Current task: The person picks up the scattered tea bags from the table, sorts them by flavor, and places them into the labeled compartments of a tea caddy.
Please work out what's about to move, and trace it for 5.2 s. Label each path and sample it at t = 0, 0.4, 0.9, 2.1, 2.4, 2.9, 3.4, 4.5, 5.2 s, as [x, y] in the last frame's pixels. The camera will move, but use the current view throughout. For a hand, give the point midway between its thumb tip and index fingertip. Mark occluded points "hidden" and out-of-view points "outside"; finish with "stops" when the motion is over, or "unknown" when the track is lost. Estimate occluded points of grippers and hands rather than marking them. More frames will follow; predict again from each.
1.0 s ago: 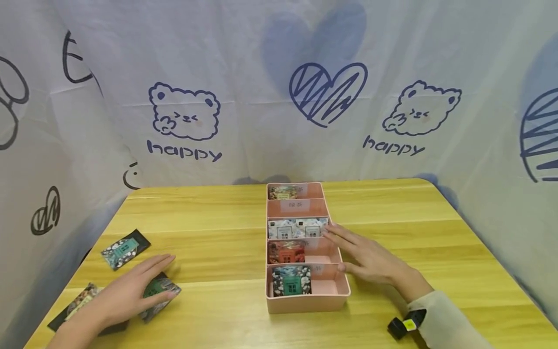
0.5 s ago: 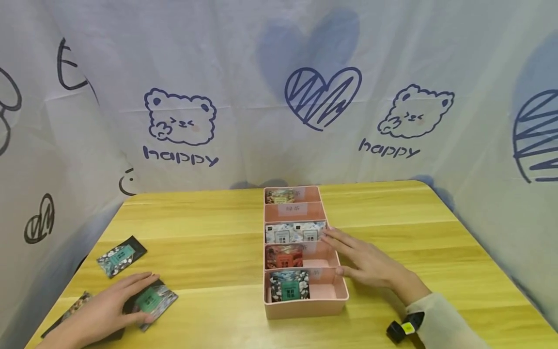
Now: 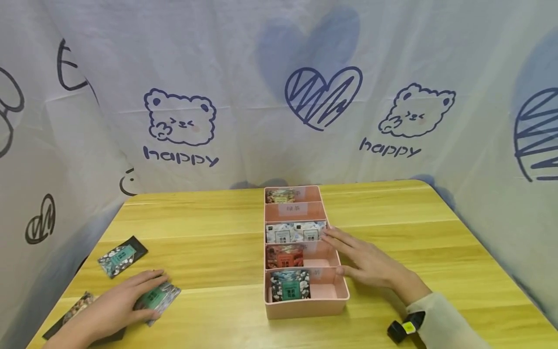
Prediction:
black tea bag with green label: [157, 299] [159, 297] [155, 291] [184, 251] [192, 245] [211, 229] [230, 215] [269, 197] [279, 198]
left hand: [171, 289] [177, 287] [173, 281] [195, 234] [202, 227] [218, 213] [233, 199] [266, 185] [278, 188]

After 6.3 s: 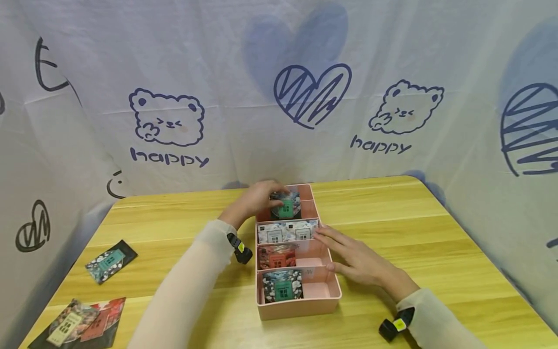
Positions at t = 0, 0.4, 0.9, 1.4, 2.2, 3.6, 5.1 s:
left hand: [286, 198] [288, 203] [286, 202] [273, 202] [235, 215] [161, 270] [115, 309]

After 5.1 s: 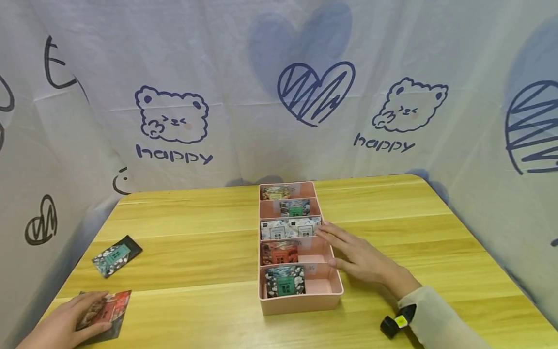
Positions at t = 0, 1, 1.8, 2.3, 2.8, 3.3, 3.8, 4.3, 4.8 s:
black tea bag with red label: [106, 314] [118, 307] [135, 292] [155, 279] [163, 264] [176, 250] [200, 231] [227, 220] [257, 218]
left hand: [121, 304] [134, 291] [146, 279] [157, 264] [168, 248] [180, 236] [202, 218] [228, 208] [256, 205]

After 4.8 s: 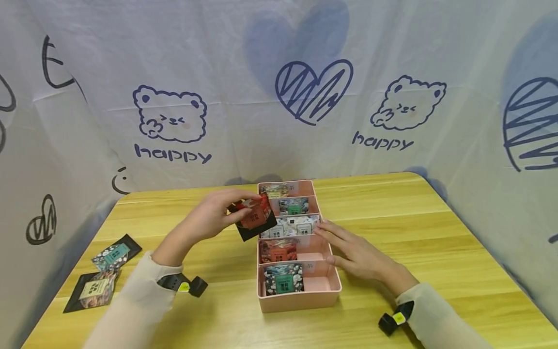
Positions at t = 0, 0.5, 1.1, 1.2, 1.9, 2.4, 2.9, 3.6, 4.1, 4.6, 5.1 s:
black tea bag with red label: [255, 216] [278, 221] [296, 230] [298, 232] [304, 240] [307, 247] stops
left hand: [255, 204] [279, 209] [298, 217] [301, 218] [306, 225] [310, 232] [310, 237] [309, 236] [298, 233] [280, 233] [252, 236]

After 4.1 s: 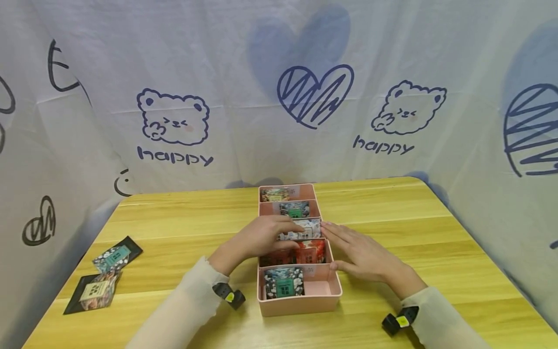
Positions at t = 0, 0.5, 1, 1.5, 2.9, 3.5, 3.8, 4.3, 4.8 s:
black tea bag with yellow label: [93, 290] [93, 290] [93, 290] [93, 290] [93, 290] [94, 290] [96, 290] [98, 300] [97, 304]
left hand: [299, 236] [280, 235] [252, 238] [220, 241] [129, 268] [120, 276] stops

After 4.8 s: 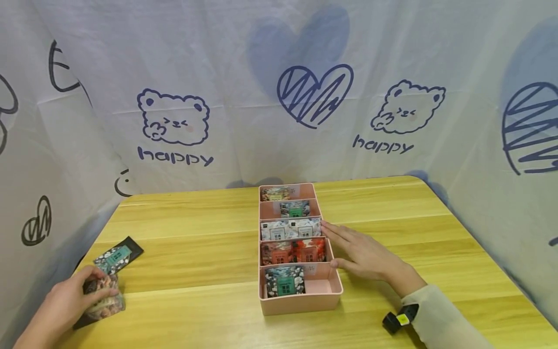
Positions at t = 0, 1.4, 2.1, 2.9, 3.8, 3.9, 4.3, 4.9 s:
black tea bag with yellow label: [99, 303] [143, 265] [176, 244] [209, 225] [246, 205] [253, 202] [264, 193] [276, 185]
left hand: [121, 278] [152, 244] [181, 227] [211, 210] [248, 190] [252, 189] [262, 181] [273, 174]

